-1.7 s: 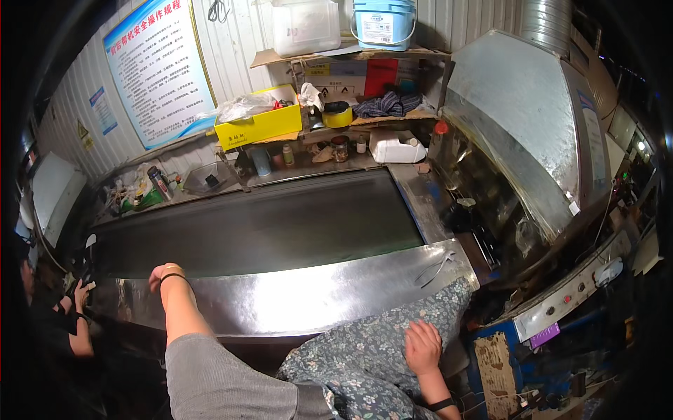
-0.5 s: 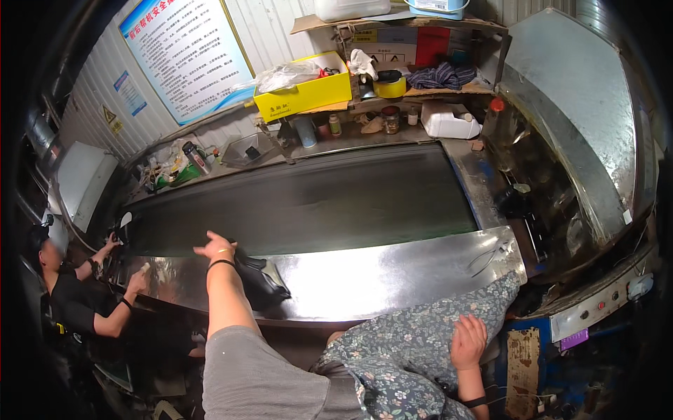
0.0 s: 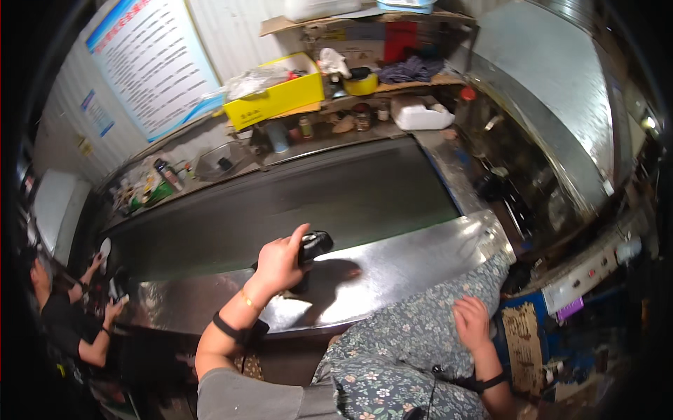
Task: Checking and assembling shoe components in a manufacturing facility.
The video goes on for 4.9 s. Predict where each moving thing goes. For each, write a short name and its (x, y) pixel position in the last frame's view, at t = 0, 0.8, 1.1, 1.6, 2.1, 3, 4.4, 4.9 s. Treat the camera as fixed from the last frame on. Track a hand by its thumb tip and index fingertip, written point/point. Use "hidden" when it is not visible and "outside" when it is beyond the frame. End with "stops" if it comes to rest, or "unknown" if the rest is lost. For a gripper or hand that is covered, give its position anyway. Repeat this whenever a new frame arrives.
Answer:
black leather shoe on a last: (305, 250) (464, 354) (472, 360) (459, 337) (453, 336) (449, 322) (452, 326) (482, 371)
left hand: (306, 269)/(305, 229) (486, 358)/(521, 315) (485, 357)/(515, 312) (478, 312)/(486, 283) (482, 300)/(484, 277) (439, 322)/(443, 290) (469, 326)/(484, 281) (468, 370)/(493, 356)
right hand: (460, 311)/(458, 306) (494, 337)/(509, 319) (499, 349)/(510, 324) (490, 338)/(481, 333) (483, 314)/(495, 311) (450, 329)/(476, 316) (478, 301)/(486, 281) (512, 375)/(503, 358)

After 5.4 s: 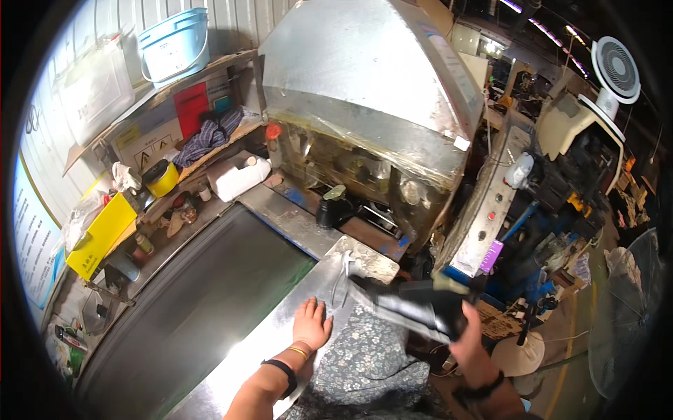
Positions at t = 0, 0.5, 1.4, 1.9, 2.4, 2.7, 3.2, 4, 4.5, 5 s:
black leather shoe on a last: (412, 308) (362, 218) stops
left hand: (330, 319)/(321, 303) (331, 327)/(321, 311) (333, 314)/(323, 300) (333, 313)/(324, 299) (335, 311)/(326, 297) (336, 314)/(324, 299) outside/(454, 400) outside (459, 408)/(496, 412) (446, 411)/(490, 405)
right hand: (464, 305)/(448, 298) (337, 289)/(333, 278) unknown

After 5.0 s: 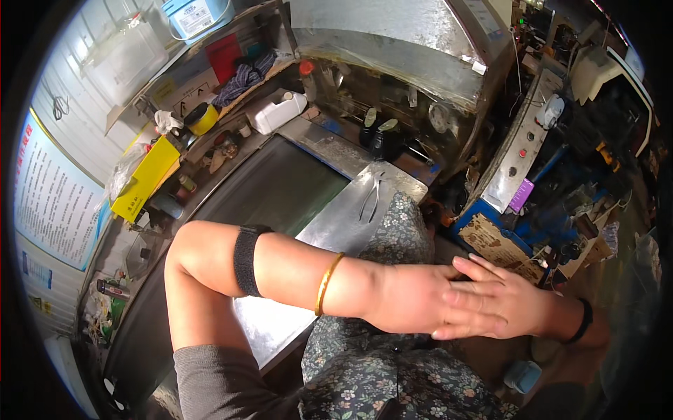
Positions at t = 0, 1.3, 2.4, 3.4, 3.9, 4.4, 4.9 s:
black leather shoe on a last: hidden hidden (218, 364) (279, 282) (401, 288) (408, 292) (411, 288)
left hand: (444, 326)/(488, 326) (390, 309)/(384, 310) (188, 350)/(177, 355) (276, 319)/(282, 306) (368, 235)/(389, 232) (409, 281)/(409, 245) (406, 260)/(399, 230)
right hand: (467, 322)/(439, 324) (398, 316)/(410, 319) (413, 313)/(424, 315) (422, 289)/(426, 293) (410, 298)/(415, 255) (408, 284)/(416, 258) (443, 267)/(415, 267)

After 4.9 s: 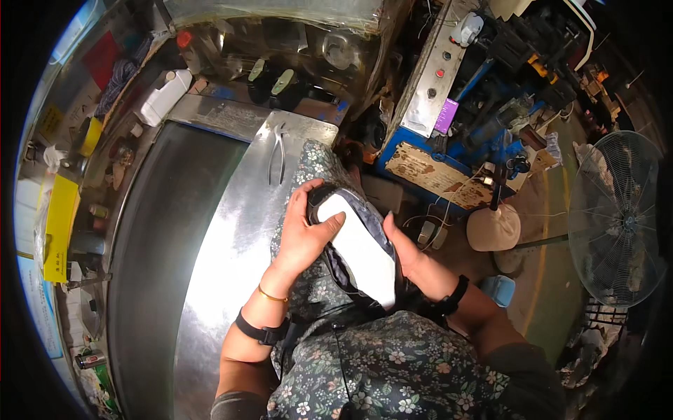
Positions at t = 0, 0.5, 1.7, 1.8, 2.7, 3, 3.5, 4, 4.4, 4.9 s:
black leather shoe on a last: (355, 247) (350, 247) (322, 241) (318, 239) (330, 258) (322, 243) (328, 258) (323, 256) (336, 264) (331, 268)
left hand: (339, 217)/(321, 183) (337, 218)/(323, 182) (301, 219)/(289, 218) (303, 204)/(288, 218) (309, 233)/(301, 250) (306, 214)/(292, 226) (292, 252)/(301, 240) (313, 227)/(296, 242) (298, 271)/(294, 254) (269, 247)/(283, 236)
right hand: (385, 213)/(353, 220) (361, 230)/(361, 214) (332, 243)/(349, 211) (320, 244)/(348, 211) (338, 264)/(354, 226) (325, 247)/(350, 210) (343, 257)/(353, 223) (329, 257)/(354, 218) (347, 252)/(356, 220) (343, 267)/(356, 227)

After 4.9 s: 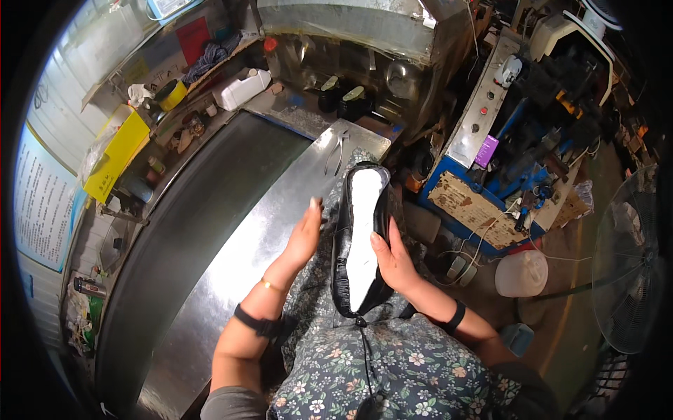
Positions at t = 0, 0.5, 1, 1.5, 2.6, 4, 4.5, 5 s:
black leather shoe on a last: (362, 240) (353, 221) (359, 225) (355, 198) (361, 208) (317, 238) (276, 234) (272, 234)
metal lasting pliers: (335, 153) (335, 153) (335, 153) (335, 153) (335, 153) (335, 153) (339, 156) (289, 152)
left hand: (314, 206)/(326, 211) (346, 209)/(333, 202) (333, 177)/(350, 170) (369, 196)/(369, 176) (374, 222)/(350, 170) (315, 292)/(316, 266) (302, 289)/(291, 272) (307, 288)/(293, 267)
right hand: (373, 239)/(390, 213) (363, 233)/(384, 207) (375, 252)/(392, 216) (374, 181)/(361, 171) (376, 207)/(368, 173) (357, 154)/(356, 167) (337, 174)/(345, 166) (318, 167)/(324, 183)

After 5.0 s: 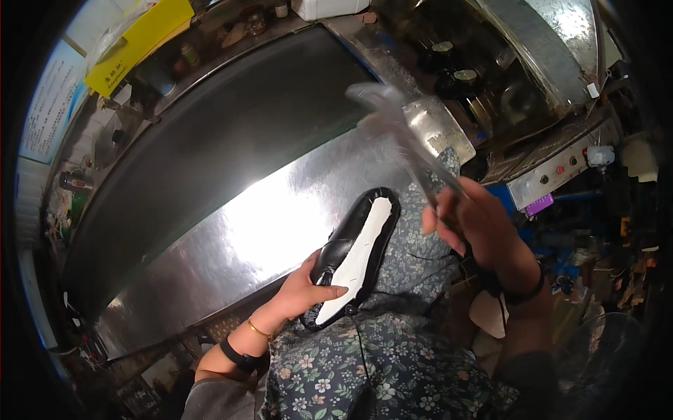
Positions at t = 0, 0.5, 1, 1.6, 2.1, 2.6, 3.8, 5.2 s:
black leather shoe on a last: (354, 258) (359, 260) (360, 261) (355, 251) (444, 190) (475, 115) (470, 101) (470, 101)
black leather shoe on a last: hidden hidden (176, 293) (176, 293) hidden hidden (171, 285) (441, 280)
metal lasting pliers: (408, 142) (384, 251) (400, 227) (397, 143) (391, 153) stops
left hand: (344, 292)/(332, 252) (352, 294)/(341, 250) (353, 296)/(343, 255) (343, 293)/(331, 258) (387, 199)/(416, 160) (405, 187)/(411, 164) (145, 253)/(147, 256) (449, 189)/(453, 202)
right hand: (448, 201)/(439, 218) (415, 273)/(419, 270) (416, 270)/(421, 268) (406, 168)/(416, 166) (488, 192)/(477, 179) (465, 116)/(478, 124) (415, 242)/(418, 227) (449, 256)/(466, 227)

